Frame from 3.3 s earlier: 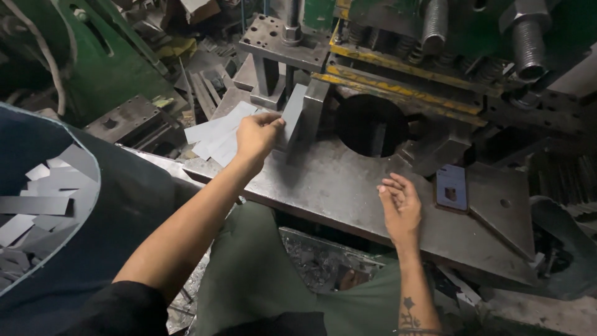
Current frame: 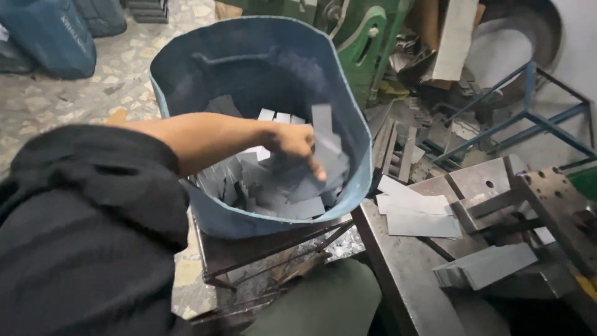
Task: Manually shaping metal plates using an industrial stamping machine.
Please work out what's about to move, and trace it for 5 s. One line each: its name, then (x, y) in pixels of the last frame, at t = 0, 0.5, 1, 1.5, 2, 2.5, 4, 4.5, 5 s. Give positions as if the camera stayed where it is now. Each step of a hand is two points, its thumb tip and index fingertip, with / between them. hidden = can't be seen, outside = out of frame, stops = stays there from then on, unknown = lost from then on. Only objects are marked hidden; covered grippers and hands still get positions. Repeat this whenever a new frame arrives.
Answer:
bundle of gray metal strips: (306, 163) (289, 69) (590, 297) outside outside outside outside (416, 309) outside
left hand: (319, 178)/(319, 166) (301, 97)/(316, 73) (520, 303)/(546, 276) outside outside outside outside outside outside

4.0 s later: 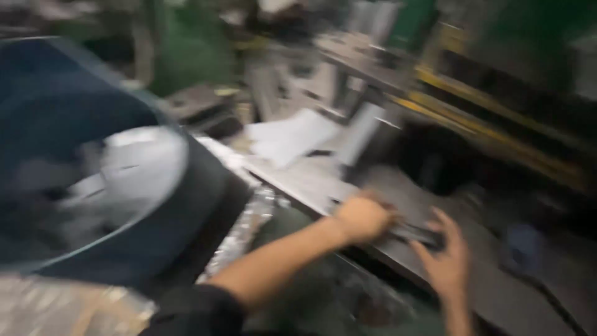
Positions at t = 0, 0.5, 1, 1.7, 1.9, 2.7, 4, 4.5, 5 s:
bundle of gray metal strips: (392, 227) (359, 201) (389, 218) (405, 218) (416, 222) (428, 216) (422, 218) (413, 216) (421, 212)
wide gray metal plate: hidden hidden hidden hidden hidden hidden (325, 205) (301, 130) (293, 125)
left hand: (394, 223)/(390, 218) (394, 216)/(398, 206) (398, 224)/(397, 215) (391, 222)/(364, 180) (391, 231)/(377, 183) (419, 226)/(415, 192) (294, 192)/(294, 190) (303, 140)/(281, 128) (402, 215)/(400, 168)

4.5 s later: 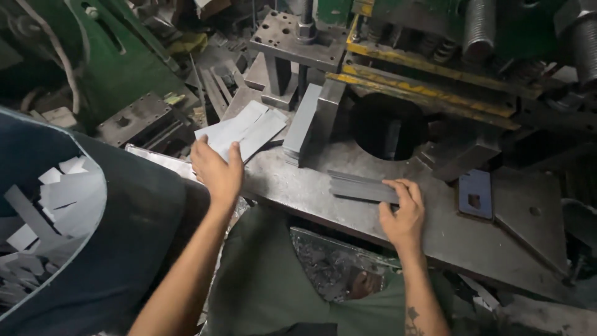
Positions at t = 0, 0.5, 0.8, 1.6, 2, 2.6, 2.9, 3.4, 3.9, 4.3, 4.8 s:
bundle of gray metal strips: (364, 189) (368, 183) (377, 183) (357, 209) (258, 116) (287, 100) (289, 104) (296, 106) (301, 103) (304, 98) (308, 94)
left hand: (238, 144)/(212, 137) (351, 191)/(337, 147) (351, 195)/(346, 150) (335, 222)/(328, 217) (253, 134)/(250, 146) (279, 108)/(272, 119) (282, 114)/(274, 124) (293, 116)/(287, 124) (300, 117)/(290, 132) (304, 130)/(292, 110) (313, 124)/(296, 110)
right hand: (384, 205)/(383, 183) (387, 199)/(387, 179) (394, 197)/(417, 161) (391, 194)/(433, 164) (384, 187)/(412, 163) (389, 186)/(411, 165) stops

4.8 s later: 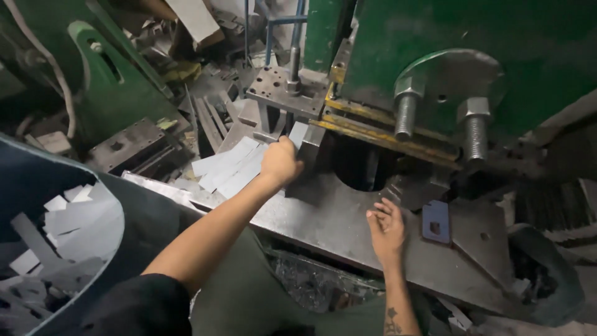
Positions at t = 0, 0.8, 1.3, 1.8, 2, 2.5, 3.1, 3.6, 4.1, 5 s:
bundle of gray metal strips: (297, 137) (297, 138) (270, 145) (308, 260) (308, 265) (301, 264) (295, 255) stops
thin gray metal strip: hidden hidden hidden hidden hidden (320, 266) (396, 130) (402, 131) (402, 131) (393, 168)
left hand: (301, 162)/(286, 150) (297, 157)/(285, 151) (275, 162)/(274, 164) (298, 270)/(310, 273) (299, 278)/(308, 280) (304, 279)/(303, 269) (294, 269)/(298, 264) (294, 267)/(298, 262) stops
right hand: (369, 214)/(384, 200) (372, 213)/(387, 200) (376, 216)/(388, 203) (326, 264)/(316, 281) (315, 277)/(310, 273) (325, 272)/(323, 266) (406, 145)/(405, 147) (412, 151)/(418, 148) (411, 146)/(412, 148) (410, 155)/(416, 148)

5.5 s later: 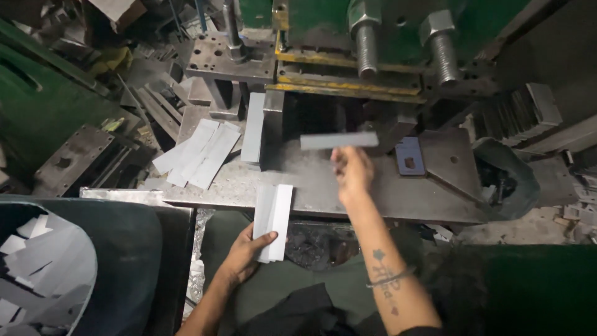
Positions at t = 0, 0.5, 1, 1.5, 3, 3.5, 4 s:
bundle of gray metal strips: (272, 220) (295, 189) (288, 178) (291, 177) (282, 176) stops
thin gray metal strip: (339, 141) (331, 178) stops
thin gray metal strip: hidden (307, 191) (336, 135) (336, 92) (337, 85) stops
left hand: (274, 237)/(274, 224) (305, 203)/(299, 195) (294, 187)/(294, 184) (295, 185)/(295, 182) (290, 185)/(288, 179) stops
right hand: (345, 151)/(344, 148) (317, 175)/(317, 176) (349, 145)/(354, 148) (355, 98)/(368, 100) (356, 90)/(363, 96) stops

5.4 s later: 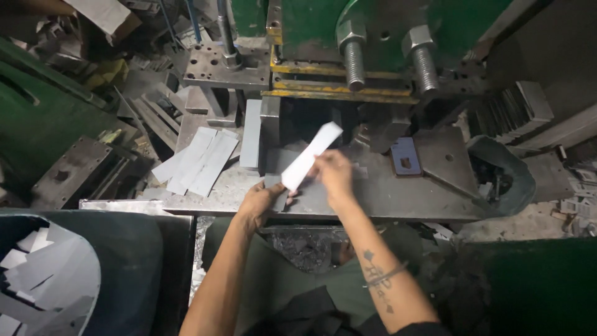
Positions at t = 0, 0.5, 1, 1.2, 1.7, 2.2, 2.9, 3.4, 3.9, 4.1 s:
thin gray metal strip: (312, 156) (335, 85) (331, 82) (332, 82) (333, 84) (334, 124) (336, 172) (326, 175) stops
thin gray metal strip: hidden hidden hidden hidden hidden hidden hidden (322, 147) (331, 84) (330, 83)
right hand: (316, 157)/(318, 156) (349, 93)/(352, 94) (350, 86)/(355, 91) (349, 86)/(356, 92) (351, 87)/(358, 94) (355, 99)/(362, 93) (338, 176)/(339, 180) (326, 144)/(331, 147) (348, 90)/(354, 90) (348, 88)/(353, 90)

